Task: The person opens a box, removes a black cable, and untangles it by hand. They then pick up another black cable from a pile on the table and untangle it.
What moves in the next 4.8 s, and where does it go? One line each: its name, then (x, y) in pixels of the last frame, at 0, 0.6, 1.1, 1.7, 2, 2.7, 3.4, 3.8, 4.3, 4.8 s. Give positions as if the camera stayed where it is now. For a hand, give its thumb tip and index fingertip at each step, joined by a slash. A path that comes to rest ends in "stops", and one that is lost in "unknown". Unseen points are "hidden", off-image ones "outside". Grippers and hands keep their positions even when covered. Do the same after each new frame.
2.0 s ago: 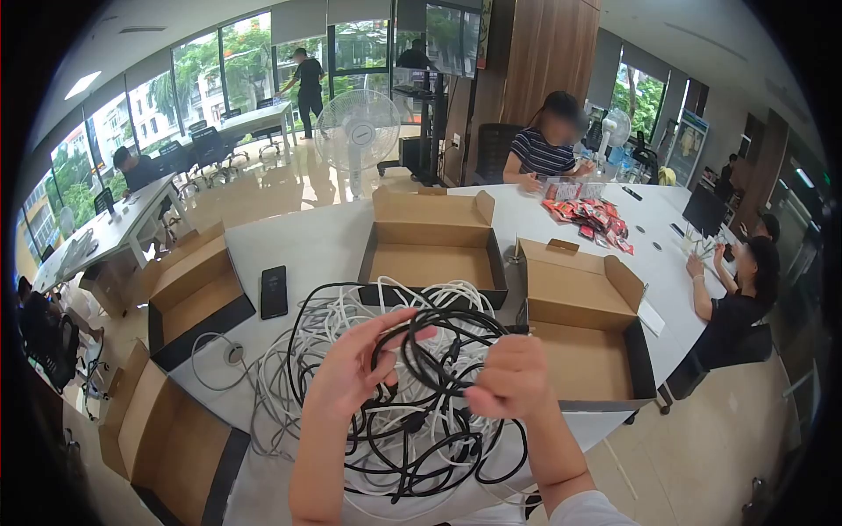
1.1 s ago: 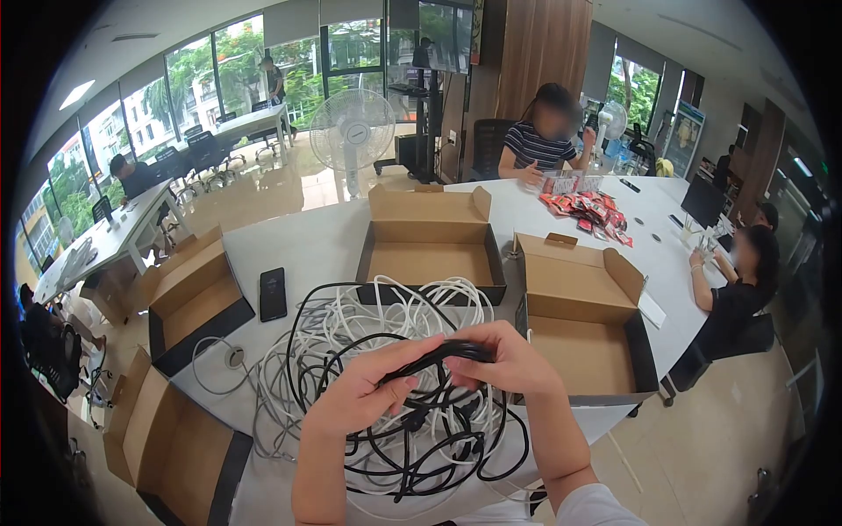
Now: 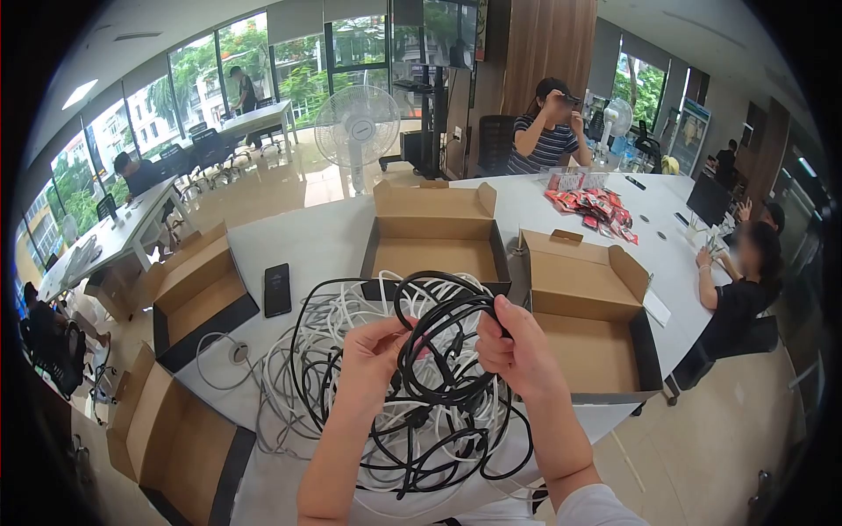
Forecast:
black cable: (445, 335) (465, 317) (510, 316) (472, 329) (492, 317) (461, 317) (405, 308) (401, 314) (424, 312) (429, 301)
left hand: (413, 334)/(417, 322) (434, 355)/(426, 314) (417, 381)/(439, 365) (420, 350)/(440, 324) (462, 372)/(473, 340) (442, 338)/(442, 360) (381, 313)/(397, 335) (371, 314)/(392, 337) (391, 325)/(410, 347) (389, 324)/(421, 316)
right hand: (503, 294)/(503, 336) (519, 284)/(517, 322) (581, 266)/(572, 302) (542, 287)/(534, 335) (549, 270)/(539, 314) (527, 280)/(500, 310) (466, 358)/(461, 314) (452, 360)/(445, 317) (459, 330)/(459, 313) (466, 313)/(478, 319)

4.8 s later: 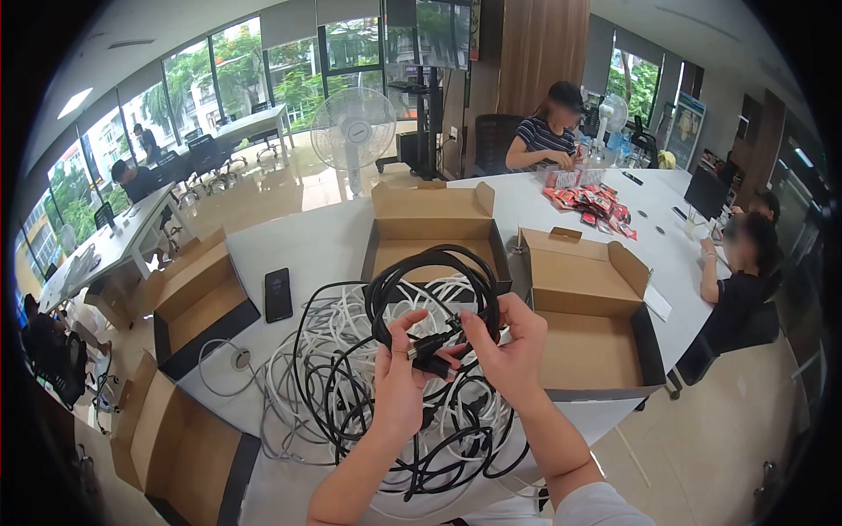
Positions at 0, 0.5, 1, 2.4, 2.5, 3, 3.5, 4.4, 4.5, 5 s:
black cable: (432, 302) (437, 296) (437, 310) (383, 304) (393, 302) (445, 321) (441, 295) (527, 276) (550, 287) (553, 329)
left hand: (393, 326)/(424, 317) (425, 345)/(419, 333) (420, 353)/(398, 345) (355, 336)/(356, 327) (372, 342)/(368, 329) (439, 354)/(402, 330) (456, 367)/(411, 340) (441, 369)/(417, 307) (433, 367)/(412, 304) (432, 390)/(435, 342)
right hand: (469, 313)/(481, 319) (471, 309)/(472, 288) (452, 328)/(450, 331) (426, 346)/(415, 337) (430, 333)/(422, 330) (464, 336)/(468, 287) (455, 323)/(459, 304) (544, 301)/(558, 248) (561, 306)/(569, 261) (558, 348)/(550, 329)

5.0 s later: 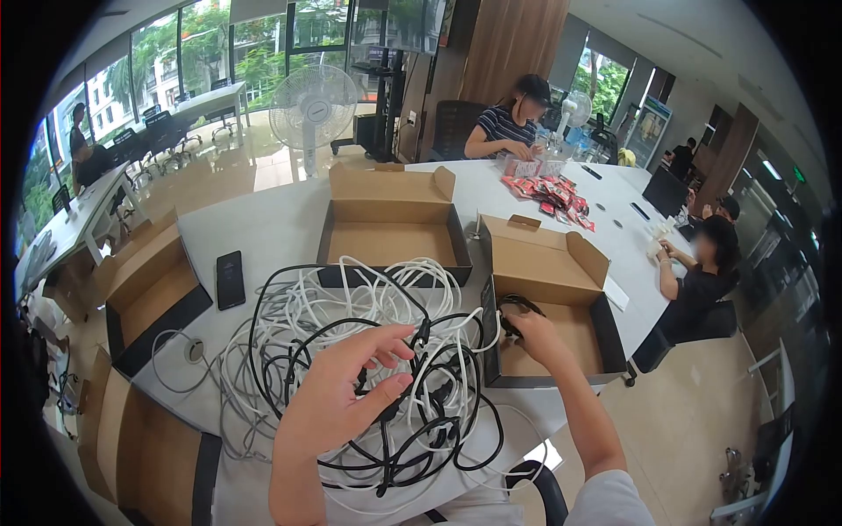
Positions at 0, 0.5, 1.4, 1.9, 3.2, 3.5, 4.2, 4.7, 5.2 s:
thick black cable: (430, 427) (430, 427) (336, 207) (282, 172) (425, 326) (399, 374) (347, 406) (458, 267) (515, 265)
thin black cable: (257, 308) (257, 308) (257, 308) (236, 386) (192, 371) (203, 367) (209, 364) (345, 309) (416, 322)
left hand: (408, 382)/(409, 331) (374, 354)/(370, 311) (238, 322)/(206, 284) (213, 293)/(244, 313) (152, 318)/(152, 325) (162, 321)/(162, 328) (178, 326)/(194, 336) (324, 333)/(306, 295) (382, 369)/(374, 323)
right hand: (520, 335)/(512, 316) (491, 341)/(488, 318) (494, 251)/(502, 224) (468, 266)/(469, 238) (516, 246)/(516, 228) (425, 347)/(467, 249) (342, 426)/(327, 392) (510, 268)/(497, 266) (576, 252)/(553, 257)

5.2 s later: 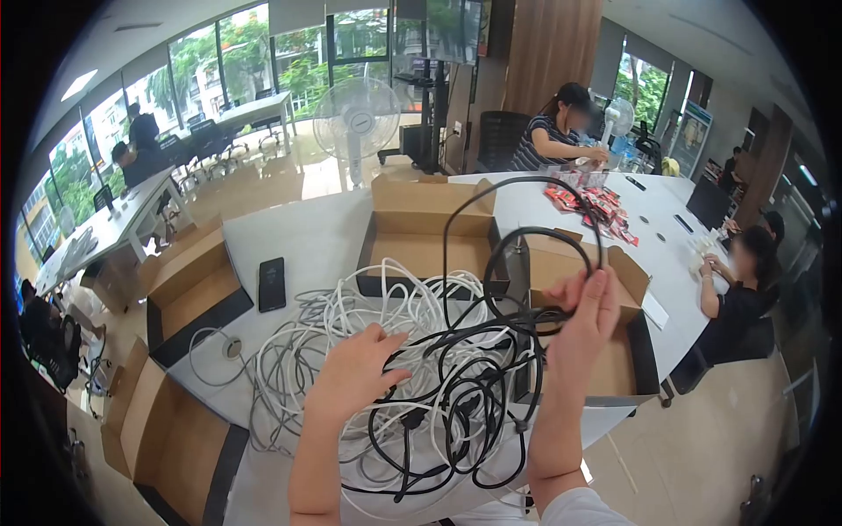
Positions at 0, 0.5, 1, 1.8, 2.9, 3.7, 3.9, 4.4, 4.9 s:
thick black cable: (542, 283) (550, 262) (606, 237) (583, 234) (619, 272) (627, 287) (598, 285) (529, 219) (407, 352)
thin black cable: (441, 335) (395, 314) (216, 309) (268, 288) (290, 260) (244, 327) stops
left hand: (407, 378)/(403, 334) (376, 318)/(384, 330) (202, 309)/(206, 307) (397, 370)/(387, 312) (299, 287)/(309, 276) (404, 335)/(398, 284) (400, 325)/(401, 302) (271, 319)/(263, 310) (191, 319)/(199, 298)
right hand: (603, 270)/(580, 276) (609, 267)/(588, 268) (644, 278)/(637, 272) (643, 272)/(630, 271) (655, 274)/(647, 274) (659, 274)/(659, 290) (642, 270)/(638, 279) (587, 259)/(578, 253) (548, 256)/(549, 240)

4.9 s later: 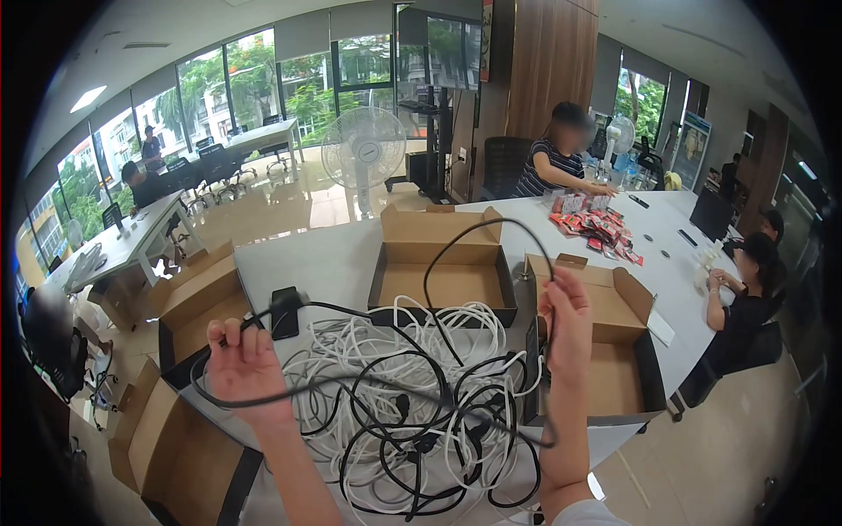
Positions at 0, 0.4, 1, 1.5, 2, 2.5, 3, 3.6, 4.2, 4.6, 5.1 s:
thick black cable: (421, 381) (444, 395) (512, 352) (495, 346) (399, 310) (351, 338) (402, 381) (404, 350) (412, 343) (478, 332) (452, 380)
left hand: (215, 349)/(222, 330) (314, 327)/(350, 337) (444, 405)/(455, 388) (434, 396)/(436, 380) (328, 337)/(335, 334) (295, 327)/(315, 333) (390, 363)/(378, 366) (372, 340)/(373, 333) (384, 341)/(395, 330) (426, 370)/(432, 363) (394, 341)/(425, 364)
right hand: (553, 286)/(554, 271) (525, 295)/(524, 282) (603, 288)/(604, 278) (629, 295)/(616, 281) (522, 339)/(517, 302) (515, 329)/(524, 325) (459, 404)/(427, 350) (449, 351)/(427, 366) (458, 349)/(445, 362) (555, 309)/(537, 352) (488, 409)/(502, 397)

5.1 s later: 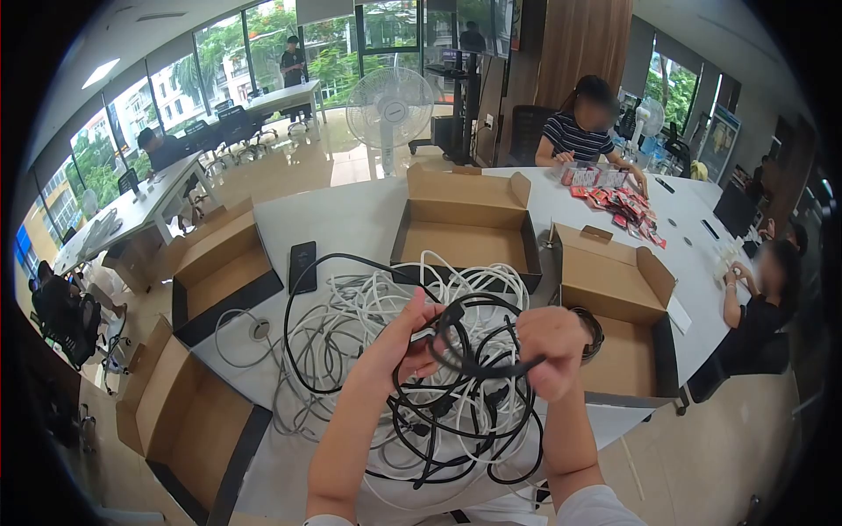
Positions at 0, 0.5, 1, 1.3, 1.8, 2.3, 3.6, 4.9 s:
thick black cable: (480, 339) (434, 340) (456, 345) (457, 335) (524, 330) (500, 346) (489, 341) (476, 346)
left hand: (420, 295)/(451, 321) (399, 297)/(418, 304) (432, 339)/(447, 322) (410, 323)/(434, 318) (440, 328)/(445, 362) (475, 344)/(466, 369) (393, 360)/(443, 381) (433, 339)/(436, 377)
right hand: (519, 372)/(531, 361) (428, 408)/(459, 401) (501, 345)/(516, 323) (500, 343)/(515, 317) (548, 331)/(563, 303) (519, 363)/(535, 309) (524, 328)/(532, 330) (494, 351)/(491, 305)

